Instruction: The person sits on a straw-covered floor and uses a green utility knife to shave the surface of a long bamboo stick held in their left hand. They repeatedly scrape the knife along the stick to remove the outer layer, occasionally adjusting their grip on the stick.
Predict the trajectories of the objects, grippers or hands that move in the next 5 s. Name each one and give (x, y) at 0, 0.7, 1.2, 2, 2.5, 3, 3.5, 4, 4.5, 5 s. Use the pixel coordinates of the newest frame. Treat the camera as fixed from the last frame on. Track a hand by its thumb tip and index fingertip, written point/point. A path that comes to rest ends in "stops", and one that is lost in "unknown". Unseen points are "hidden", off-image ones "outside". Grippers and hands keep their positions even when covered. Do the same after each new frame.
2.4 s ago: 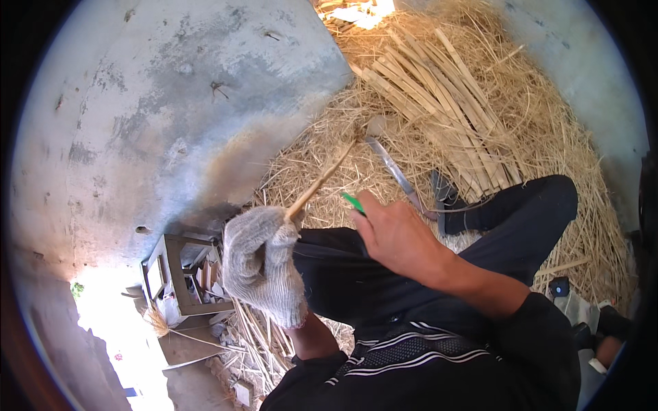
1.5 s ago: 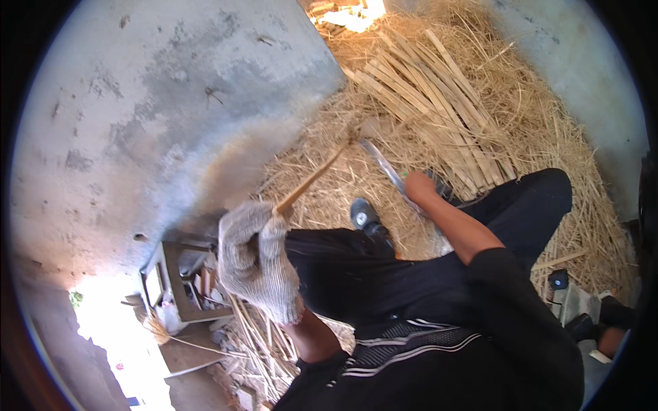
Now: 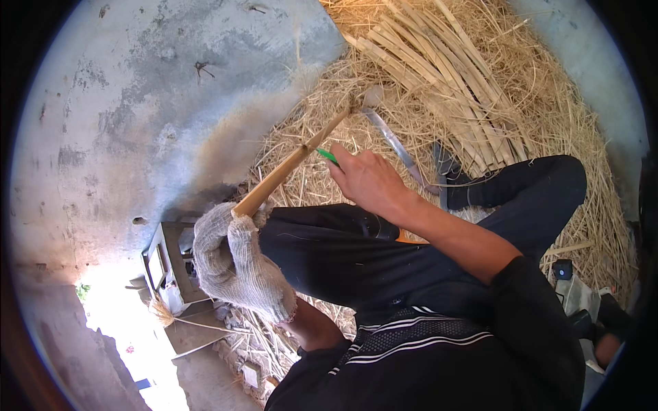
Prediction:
long bamboo stick: (296, 158) (286, 163) (291, 167) (287, 171) (299, 166) (292, 161) (297, 165) (267, 153) (291, 165) (304, 164)
green utility knife: (328, 156) (316, 198) (309, 186) (298, 193) (343, 150) (353, 138) (344, 137) (398, 149) (319, 195) (368, 168)
left hand: (235, 218)/(229, 219) (243, 219)/(236, 215) (248, 221)/(239, 215) (232, 221)/(231, 221) (253, 218)/(249, 217) (229, 208)/(224, 200) (247, 229)/(240, 211) (200, 211)/(197, 201) (256, 217)/(244, 210) (253, 215)/(235, 209)
right hand: (327, 175)/(336, 168) (316, 213)/(328, 200) (310, 212)/(327, 206) (307, 203)/(323, 195) (354, 165)/(360, 161) (352, 147)/(362, 146) (352, 147)/(358, 143) (400, 160)/(413, 163) (319, 218)/(338, 204) (360, 186)/(365, 181)

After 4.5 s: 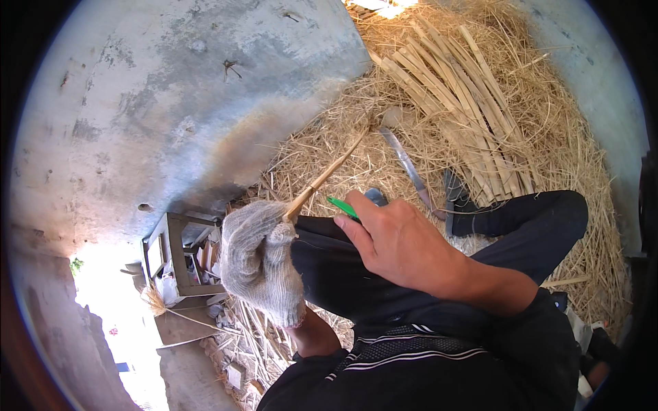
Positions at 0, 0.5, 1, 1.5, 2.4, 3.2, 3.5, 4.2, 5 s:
long bamboo stick: (324, 177) (337, 178) (346, 180) (357, 173) (307, 178) (329, 170) (326, 169) (330, 172) (323, 174)
green utility knife: (343, 208) (386, 188) (336, 235) (371, 184) (334, 171) (344, 184) (340, 176) (397, 169) (334, 190)
left hand: (284, 221)/(273, 214) (282, 219)/(265, 211) (306, 236)/(286, 215) (305, 235)/(286, 216) (270, 211)/(260, 211) (272, 212)/(266, 211) (264, 211)/(260, 213) (257, 216)/(254, 210) (265, 227)/(256, 213)
right hand: (342, 230)/(360, 218) (377, 203)/(382, 199) (346, 249)/(363, 243) (363, 200)/(373, 194) (343, 182)/(349, 177) (344, 205)/(352, 194) (336, 198)/(343, 187) (393, 176)/(398, 172) (343, 213)/(348, 202)

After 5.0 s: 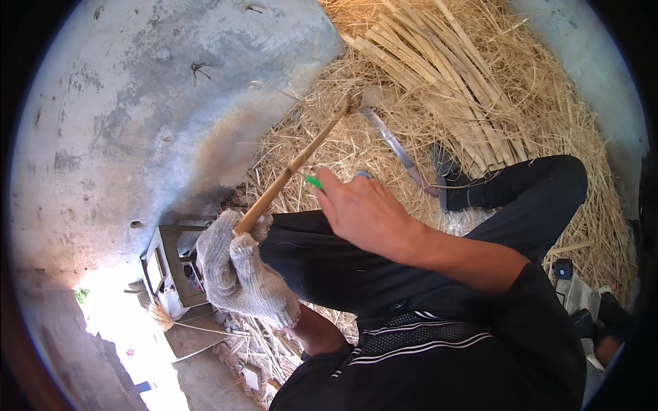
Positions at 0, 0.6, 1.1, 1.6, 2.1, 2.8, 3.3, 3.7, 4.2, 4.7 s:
long bamboo stick: (294, 167) (289, 171) (281, 173) (291, 175) (284, 175) (290, 171) (290, 166) (292, 173) (289, 169) (286, 169)
green utility knife: (314, 182) (315, 165) (351, 155) (284, 238) (295, 199) (288, 186) (300, 214) (292, 225) (290, 217) (308, 170)
left hand: (239, 234)/(230, 220) (229, 229)/(224, 215) (225, 239)/(215, 227) (246, 235)/(234, 226) (234, 232)/(230, 228) (228, 232)/(225, 225) (242, 227)/(238, 225) (255, 227)/(246, 224) (244, 220)/(236, 218) (232, 226)/(228, 224)
right hand: (326, 205)/(330, 193) (326, 172)/(330, 160) (354, 172)/(359, 164) (302, 252)/(320, 240) (313, 217)/(324, 210) (333, 190)/(336, 182) (308, 223)/(320, 210) (302, 253)/(317, 239) (309, 227)/(319, 213) (316, 182)/(326, 174)

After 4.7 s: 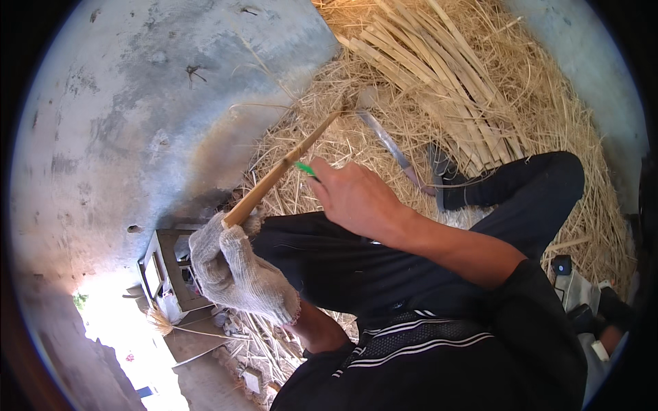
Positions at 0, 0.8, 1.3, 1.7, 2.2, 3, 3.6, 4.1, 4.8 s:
green utility knife: (305, 169) (307, 173) (296, 190) (292, 193) (323, 166) (299, 215) (296, 203) (321, 157) (284, 187)
left hand: (230, 224)/(225, 223) (226, 222)/(225, 219) (234, 227)/(232, 218) (232, 227)/(226, 217) (228, 222)/(227, 215) (249, 219)/(237, 221) (241, 228)/(232, 232) (239, 228)/(232, 231) (234, 229)/(227, 222)
right hand: (314, 181)/(323, 172) (311, 189)/(319, 177) (295, 223)/(310, 213) (301, 211)/(319, 203) (329, 177)/(339, 170) (304, 227)/(319, 219) (306, 221)/(316, 210) (324, 175)/(333, 168) (297, 201)/(308, 192)

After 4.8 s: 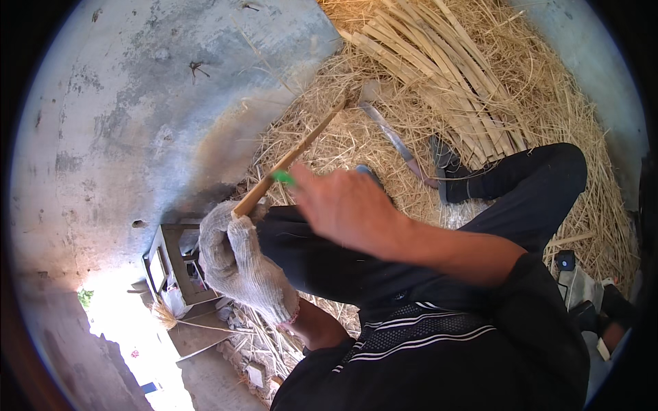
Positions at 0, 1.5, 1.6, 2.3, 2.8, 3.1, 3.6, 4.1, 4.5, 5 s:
long bamboo stick: (287, 161) (286, 152) (284, 151) (273, 149) (280, 145) (282, 142) (290, 140) (275, 152) (284, 151) (286, 157)
green utility knife: (284, 178) hidden hidden (289, 155) (322, 131) (332, 127) (342, 117) (292, 156) (297, 150) (357, 133)
left hand: (234, 218)/(228, 211) (218, 207)/(209, 188) (220, 207)/(212, 188) (199, 207)/(205, 185) (212, 194)/(215, 172) (215, 198)/(213, 177) (217, 200)/(225, 177) (220, 199)/(217, 181) (207, 206)/(212, 187) (217, 197)/(222, 177)
right hand: (297, 191)/(307, 181) (353, 139)/(351, 127) (380, 134)/(377, 124) (303, 164)/(311, 153) (332, 140)/(334, 134) (331, 142)/(335, 138) (342, 132)/(348, 129) (296, 164)/(293, 156) (305, 164)/(307, 150) (363, 139)/(365, 135)

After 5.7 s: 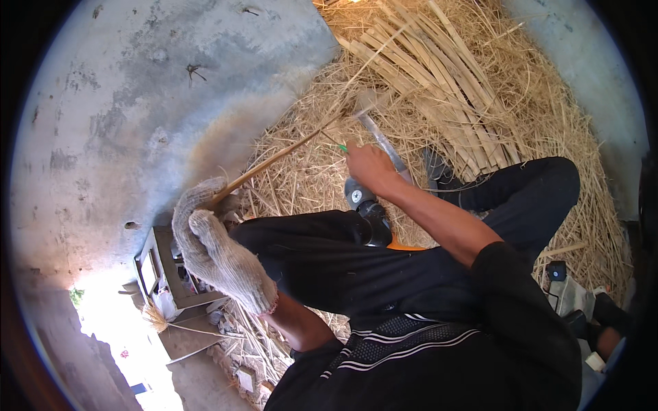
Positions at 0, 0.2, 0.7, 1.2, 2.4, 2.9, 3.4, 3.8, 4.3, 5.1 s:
long bamboo stick: (272, 160) (262, 167) (261, 162) (258, 162) (265, 171) (264, 167) (270, 156) (258, 156) (265, 153) (250, 155)
green utility knife: (343, 149) (310, 162) (305, 159) (296, 158) (342, 153) (306, 162) (339, 146) (346, 153) (335, 150) (290, 163)
left hand: (191, 218)/(200, 195) (192, 224)/(200, 202) (185, 213)/(194, 194) (180, 214)/(189, 195) (154, 224)/(164, 201) (151, 217)/(167, 198) (155, 193)/(168, 172) (148, 193)/(159, 176) (145, 193)/(157, 178) (153, 186)/(158, 169)
right hand: (338, 164)/(341, 156) (315, 169)/(321, 162) (309, 172)/(317, 166) (316, 165)/(320, 160) (332, 168)/(337, 162) (327, 171)/(332, 165) (352, 161)/(352, 157) (341, 151)/(340, 168) (333, 159)/(342, 157) (288, 176)/(295, 171)

